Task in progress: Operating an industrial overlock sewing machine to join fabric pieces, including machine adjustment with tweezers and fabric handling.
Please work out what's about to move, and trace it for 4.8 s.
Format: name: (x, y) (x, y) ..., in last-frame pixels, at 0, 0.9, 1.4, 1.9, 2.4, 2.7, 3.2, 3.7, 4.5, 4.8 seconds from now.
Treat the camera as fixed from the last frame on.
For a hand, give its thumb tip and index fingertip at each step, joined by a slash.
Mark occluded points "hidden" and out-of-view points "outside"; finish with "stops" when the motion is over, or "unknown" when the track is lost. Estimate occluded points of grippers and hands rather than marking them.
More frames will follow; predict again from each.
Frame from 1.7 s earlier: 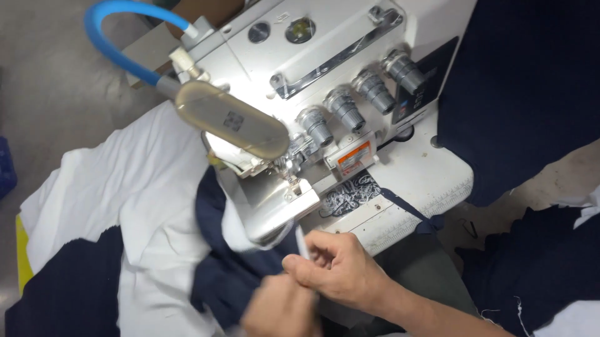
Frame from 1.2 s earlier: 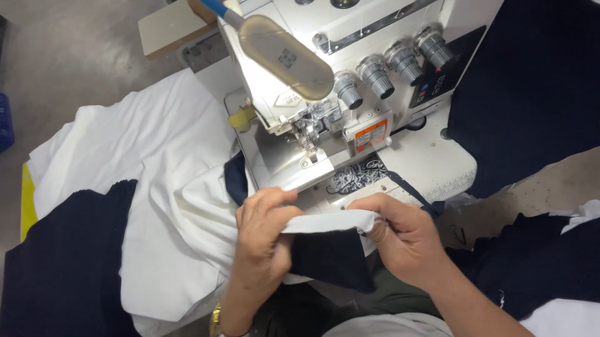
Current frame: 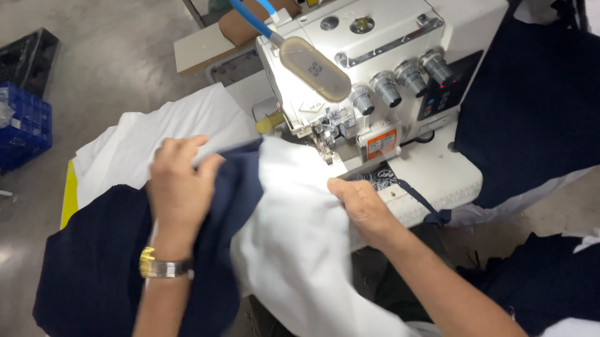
white shirt panel with navy sleeve: (281, 225) (310, 222) (298, 215) (295, 213) (294, 218) (289, 219) (292, 215) (292, 214) (309, 194) (309, 194)
navy sleeve piece: (94, 262) (94, 262) (94, 262) (87, 271) (88, 272) (80, 275) (77, 273) (104, 256) (234, 256) (234, 248)
left hand: (222, 157)/(212, 156) (318, 166)/(311, 143) (111, 197)/(115, 194) (135, 205)/(142, 203) (142, 200)/(142, 205) (130, 204)/(133, 204) (126, 202)/(133, 199) (69, 217)/(62, 222) (249, 222)/(244, 206) (241, 223)/(239, 202)
right hand: (331, 182)/(333, 216) (333, 216)/(333, 216) (352, 204)/(351, 204) (352, 204)/(350, 204) (351, 202)/(350, 206) (346, 201)/(360, 216) (347, 201)/(349, 202) (354, 202)/(353, 191) (267, 227)/(257, 217) (265, 229)/(247, 218)

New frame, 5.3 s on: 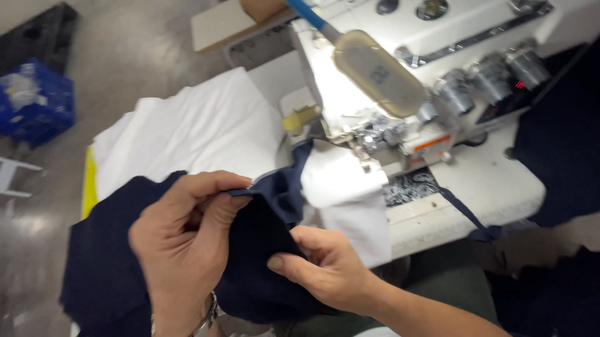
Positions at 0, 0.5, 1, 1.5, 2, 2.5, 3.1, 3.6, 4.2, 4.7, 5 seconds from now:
white shirt panel with navy sleeve: (337, 197) (277, 206) (280, 192) (281, 196) (280, 197) (302, 189) (349, 241) (365, 250) (338, 247) (309, 248) (303, 251)
navy sleeve piece: (258, 257) (345, 224) (351, 231) (349, 229) (352, 226) (354, 211) (349, 208) (315, 203) (298, 191) (301, 188) (313, 186)
left hand: (245, 189)/(250, 185) (356, 168)/(357, 172) (362, 175)/(361, 182) (360, 174)/(359, 174) (367, 183)/(363, 161) (371, 179)/(369, 160) (350, 140)/(345, 150) (297, 237)/(292, 211) (239, 193)/(232, 175) (366, 218)/(360, 212) (378, 245)/(380, 229)
right hand: (277, 262)/(277, 259) (362, 222)/(357, 217) (364, 240)/(390, 258) (361, 238)/(390, 256) (366, 229)/(385, 249) (366, 208)/(391, 227) (374, 198)/(398, 222) (367, 214)/(409, 229) (360, 197)/(398, 213) (373, 243)/(379, 242) (382, 241)/(376, 240)

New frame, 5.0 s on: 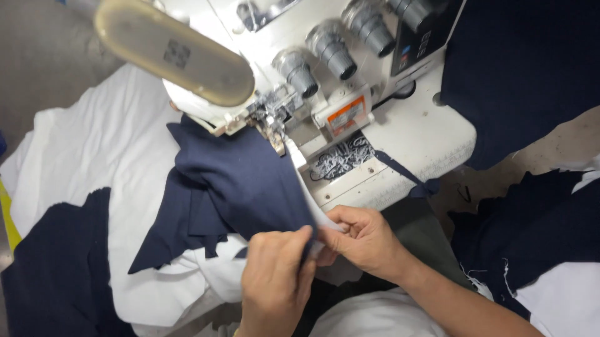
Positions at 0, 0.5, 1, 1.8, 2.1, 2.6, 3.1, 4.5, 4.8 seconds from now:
white shirt panel with navy sleeve: (216, 276) (223, 273) (300, 247) (203, 273) (281, 258) (231, 259) (231, 266) (243, 261) (239, 259)
navy sleeve piece: (230, 192) (243, 196) (222, 199) (228, 183) (218, 194) (233, 182) (227, 186) (240, 188) (229, 184)
left hand: (302, 247)/(303, 229) (301, 251)/(309, 246) (283, 288)/(262, 262) (305, 227)/(293, 202) (269, 158)/(263, 143) (294, 203)/(305, 187) (292, 216)/(288, 206) (328, 225)/(329, 211) (336, 230)/(312, 199)
right hand: (317, 234)/(313, 232) (334, 250)/(330, 257) (305, 207)/(301, 200) (303, 216)/(326, 230) (301, 200)/(324, 215) (318, 205)/(331, 214) (323, 213)/(318, 213) (336, 223)/(334, 226) (329, 229)/(336, 245)

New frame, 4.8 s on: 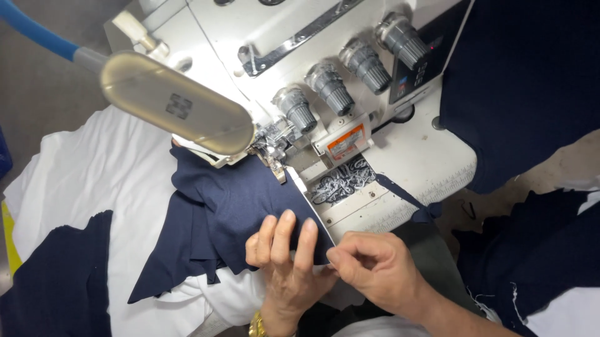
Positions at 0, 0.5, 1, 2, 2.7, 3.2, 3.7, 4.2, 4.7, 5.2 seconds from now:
white shirt panel with navy sleeve: (239, 290) (292, 260) (233, 284) outside hidden hidden (375, 304) outside stops
navy sleeve piece: (230, 211) (209, 211) (158, 212) (180, 276) hidden hidden hidden hidden hidden hidden
left hand: (337, 256)/(312, 225) (250, 223)/(278, 195) (219, 186)/(245, 161) (260, 301)/(275, 284) outside outside (300, 326)/(291, 324) outside outside outside
right hand: (330, 256)/(337, 272) (300, 211)/(307, 230) (287, 181)/(324, 212) (337, 192)/(341, 218) outside unknown

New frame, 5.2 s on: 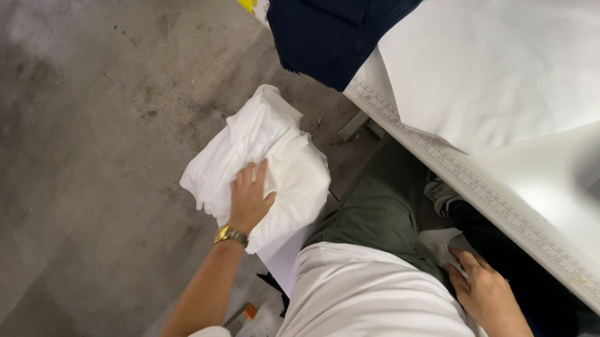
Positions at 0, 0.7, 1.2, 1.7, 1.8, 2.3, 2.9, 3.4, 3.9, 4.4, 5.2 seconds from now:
white embroidered shirt panel: (258, 164) (255, 165) (229, 159) (234, 156) (236, 157) (239, 158) (241, 156) (244, 165) (246, 169) (251, 168) (233, 173)
left hand: (274, 193)/(264, 160) (229, 174)/(216, 160) (165, 161)/(168, 158) (252, 218)/(248, 206) (246, 219)/(248, 209) (266, 221)/(261, 210) (281, 199)/(280, 194) (297, 202)/(296, 195) (298, 199)/(299, 196) (248, 189)/(255, 188) (246, 225)/(218, 212)
right hand: (448, 270)/(450, 252) (328, 173)/(328, 174) (308, 168)/(309, 165) (328, 150)/(330, 152) (331, 149)/(330, 151) (299, 170)/(297, 170) (296, 165)/(300, 190) (305, 197)/(307, 191) (302, 197)/(307, 191) (319, 174)/(323, 158) (263, 207)/(253, 204)

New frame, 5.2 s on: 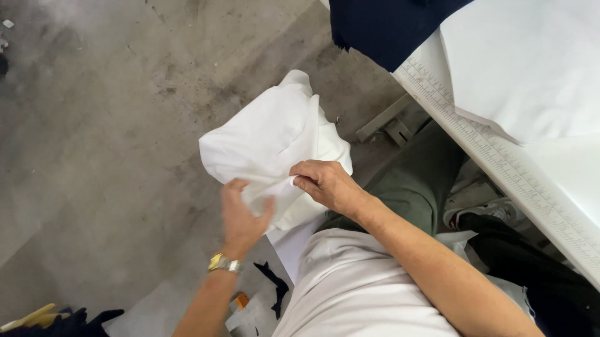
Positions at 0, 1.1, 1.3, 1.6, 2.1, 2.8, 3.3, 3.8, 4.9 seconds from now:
white shirt panel with navy sleeve: (502, 288) (502, 288) (502, 288) (502, 288) (502, 288) (502, 288) (457, 322) outside (455, 206)
white embroidered shirt panel: (267, 145) (315, 176) (493, 103) outside (572, 116) outside outside stops
right hand: (297, 180)/(287, 176) outside outside outside outside outside outside outside outside

